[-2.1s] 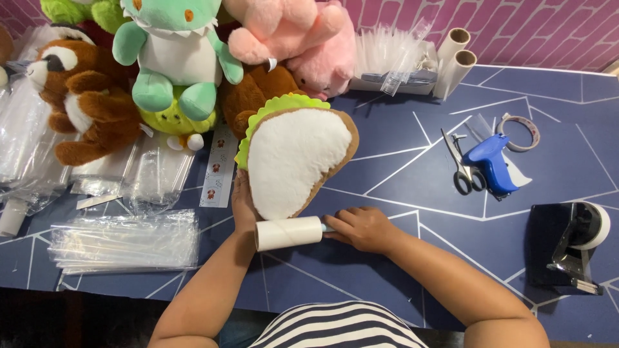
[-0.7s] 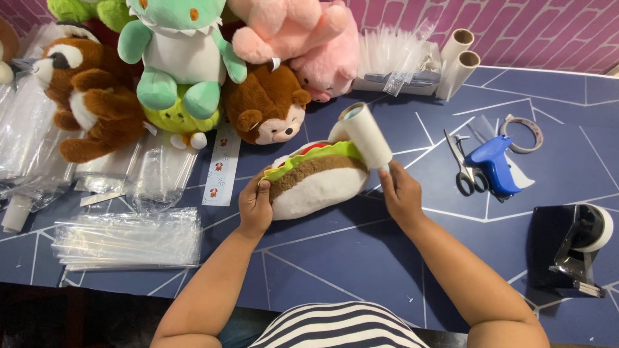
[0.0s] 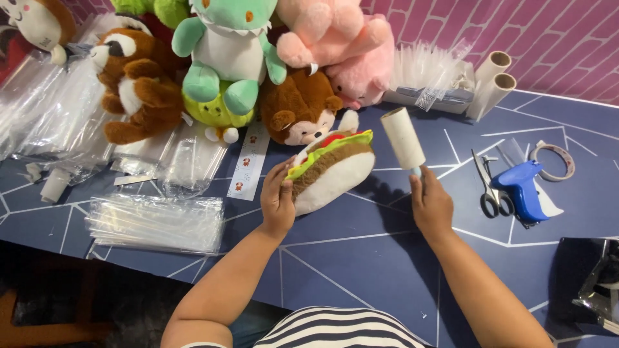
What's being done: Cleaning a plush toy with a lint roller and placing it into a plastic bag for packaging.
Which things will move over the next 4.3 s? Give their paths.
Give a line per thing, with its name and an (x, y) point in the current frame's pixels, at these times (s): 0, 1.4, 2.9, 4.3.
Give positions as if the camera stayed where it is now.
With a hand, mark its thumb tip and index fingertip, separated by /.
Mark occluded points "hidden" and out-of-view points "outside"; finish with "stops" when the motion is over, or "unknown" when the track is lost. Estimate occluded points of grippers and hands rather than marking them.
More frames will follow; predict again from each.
taco-shaped plush toy: (329, 169) (368, 186) (343, 222) (341, 218)
lint roller with light blue handle: (410, 157) (393, 155) (399, 163) (399, 163)
left hand: (288, 178)/(293, 163) (359, 237)/(363, 217) (323, 198)/(314, 191) (287, 226)/(277, 200)
right hand: (415, 177)/(421, 169) (381, 226)/(412, 174) (421, 162)/(417, 163) (495, 128)/(496, 128)

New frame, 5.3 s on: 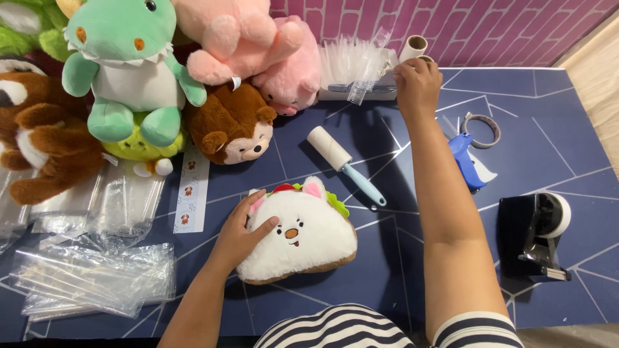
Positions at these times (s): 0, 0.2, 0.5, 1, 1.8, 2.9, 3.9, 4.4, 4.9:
taco-shaped plush toy: (298, 232) (300, 233) (300, 233) (300, 233) (300, 233) (300, 233) (301, 248) (304, 255) (307, 255)
small printed paper tag: (392, 73) (397, 76) (331, 187) (292, 190) (298, 192) (309, 206) (331, 221) (331, 214) (335, 209)
blue tagging gun: (466, 160) (466, 160) (466, 160) (474, 160) (470, 136) (356, 224) (361, 235) (354, 245) (359, 244)
left hand: (279, 219)/(264, 193) (281, 219)/(261, 188) (323, 239)/(314, 197) (290, 189)/(301, 198) (297, 198)/(302, 191) (313, 212)/(313, 199) (305, 203)/(305, 197) (311, 211)/(310, 208) (316, 209)/(312, 210)
right hand: (397, 73)/(397, 72) (407, 73)/(410, 70) (341, 186)/(339, 180) (420, 163)/(432, 142) (473, 155)/(453, 129) (348, 236)/(340, 223) (363, 238)/(357, 213) (357, 247)/(347, 219) (364, 250)/(352, 219)

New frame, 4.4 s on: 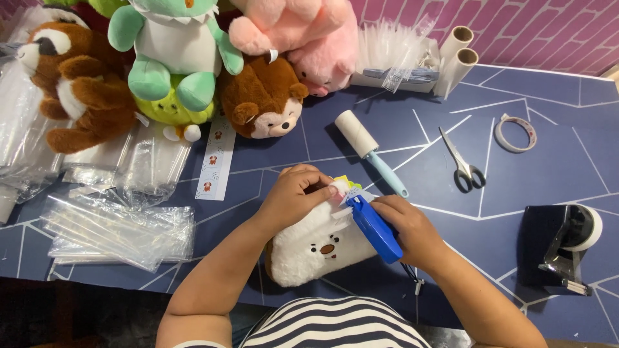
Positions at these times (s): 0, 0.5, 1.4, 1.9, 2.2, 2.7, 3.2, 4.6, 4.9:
taco-shaped plush toy: (319, 235) (323, 235) (323, 232) (325, 234) (325, 234) (323, 231) (325, 224) (322, 223) (320, 218)
small printed paper tag: (351, 197) (356, 193) (362, 195) (361, 197) (361, 196) (360, 191) (343, 176) (341, 181) (336, 194)
blue tagging gun: (374, 228) (379, 228) (380, 229) (376, 228) (374, 230) (381, 229) (422, 198) (469, 167) (469, 167)
left hand: (333, 191)/(332, 188) (339, 188)/(335, 190) (348, 196)/(348, 189) (348, 203)/(350, 194) (345, 204)/(350, 196) (332, 185)/(335, 176) (321, 171)/(322, 159) (306, 186)/(301, 159) (277, 237)/(252, 202)
right hand: (374, 232)/(368, 204) (380, 237)/(372, 204) (376, 232)/(374, 206) (368, 221)/(372, 208) (370, 220)/(375, 216) (369, 229)/(372, 203) (404, 196)/(412, 183) (351, 171)/(352, 185) (339, 191)/(346, 171)

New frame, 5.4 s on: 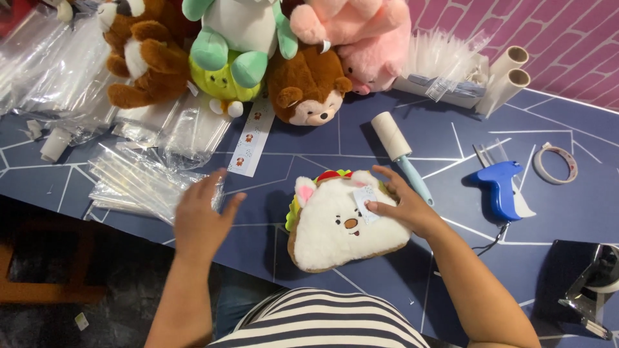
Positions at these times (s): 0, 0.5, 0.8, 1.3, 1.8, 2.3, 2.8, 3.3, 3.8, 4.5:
taco-shaped plush toy: (346, 221) (346, 223) (350, 228) (368, 218) (422, 208) (425, 207) (425, 207) (422, 207) (422, 209) (451, 190)
small printed paper tag: (368, 202) (365, 212) (370, 219) (406, 199) (468, 186) (477, 176) (477, 176) (477, 176) (477, 169) (526, 167)
clear plastic bag: (145, 181) (149, 186) (153, 171) (266, 194) (298, 189) (324, 217) (290, 210) (276, 199) (287, 199) (300, 198)
left hand: (244, 195)/(222, 170) (176, 209)/(166, 194) (144, 221)/(137, 204) (186, 213)/(214, 204) (255, 157)/(256, 150) (280, 202)/(291, 172) (218, 207)/(235, 201) (277, 286)/(280, 268) (312, 263)/(305, 222) (246, 231)/(182, 226)
right hand: (371, 203)/(380, 167) (366, 214)/(376, 171) (372, 220)/(377, 186) (407, 204)/(415, 171) (468, 177)/(494, 152) (391, 175)/(400, 170) (420, 177)/(442, 148) (452, 198)/(474, 177) (445, 209)/(446, 194) (488, 199)/(470, 183)

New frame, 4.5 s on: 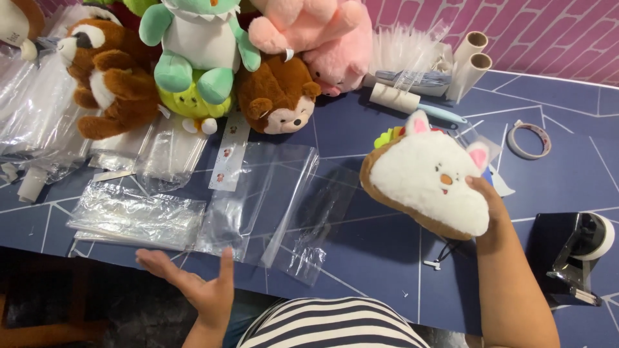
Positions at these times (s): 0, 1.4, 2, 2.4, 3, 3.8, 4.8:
taco-shaped plush toy: (427, 179) (389, 188) (372, 196) (354, 217) (346, 222) (348, 236) (331, 232)
small printed paper tag: (486, 150) (460, 178) (438, 179) (407, 200) (408, 217) (397, 256) (381, 252)
clear plastic bag: (276, 208) (276, 197) (285, 192) (290, 195) (311, 192) (309, 191) (319, 201)
left hand: (226, 249)/(155, 254) (300, 218)/(314, 205) (310, 193)/(307, 174) (323, 198)/(332, 175) (352, 244)/(373, 223) (349, 233)/(368, 211) (308, 257)/(287, 231)
right hand: (464, 184)/(446, 170) (420, 196)/(413, 172) (396, 198)/(401, 183) (367, 221)/(373, 198) (367, 240)/(372, 205) (370, 207)/(384, 190) (373, 263)/(373, 188)

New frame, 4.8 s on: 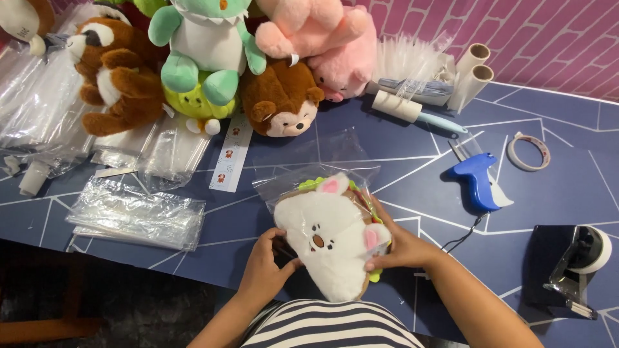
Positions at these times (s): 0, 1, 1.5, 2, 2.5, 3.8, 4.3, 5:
taco-shaped plush toy: (329, 237) (319, 211) (317, 206) (303, 199) (315, 204) (317, 225) (320, 224) (318, 231)
small printed paper tag: (377, 257) (372, 211) (370, 213) (360, 208) (370, 195) (356, 206) (346, 206) (338, 197)
clear plastic bag: (317, 205) (310, 195) (310, 194) (308, 209) (319, 212) (335, 227) (333, 231) (331, 233)
left hand: (305, 261)/(284, 234) (319, 256)/(316, 255) (328, 261)/(330, 259) (363, 297)/(378, 280) (319, 234)/(310, 192) (333, 249)/(344, 212) (342, 255)/(355, 220) (352, 173)/(335, 165)
right hand: (369, 269)/(372, 194) (362, 224)/(368, 199) (353, 253)/(360, 204) (359, 231)/(371, 204) (375, 212)/(389, 214) (366, 227)/(362, 208) (357, 227)/(352, 221) (396, 262)/(369, 264)

